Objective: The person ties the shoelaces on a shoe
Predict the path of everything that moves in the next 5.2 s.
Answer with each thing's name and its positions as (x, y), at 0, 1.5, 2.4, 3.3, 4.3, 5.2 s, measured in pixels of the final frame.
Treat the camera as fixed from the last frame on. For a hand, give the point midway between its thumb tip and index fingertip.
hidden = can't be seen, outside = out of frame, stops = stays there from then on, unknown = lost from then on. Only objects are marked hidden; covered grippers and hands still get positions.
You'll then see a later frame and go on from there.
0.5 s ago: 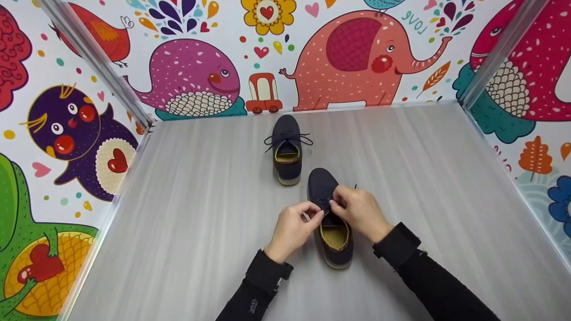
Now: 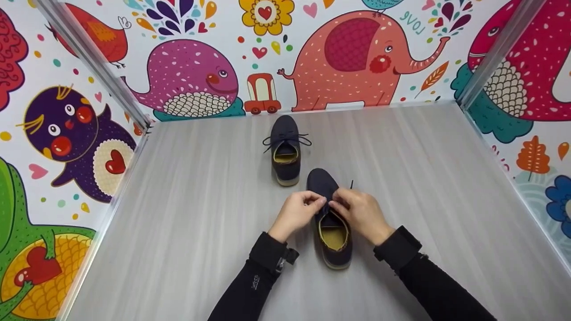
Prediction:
left hand: (324, 204) (310, 207) (300, 216) (294, 216) (291, 220) (315, 233)
right hand: (333, 207) (354, 213) (359, 213) (364, 210) (366, 211) (357, 219)

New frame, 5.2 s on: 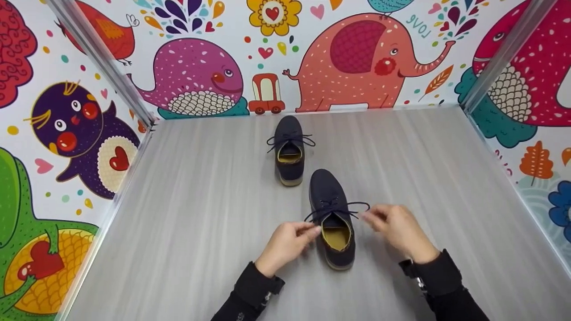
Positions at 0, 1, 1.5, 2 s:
navy lace-up shoe with yellow lining: (333, 219) (337, 171) (335, 149) (336, 148)
left hand: (318, 233) (335, 186) (331, 161) (333, 161)
right hand: (361, 220) (344, 191) (344, 166) (343, 163)

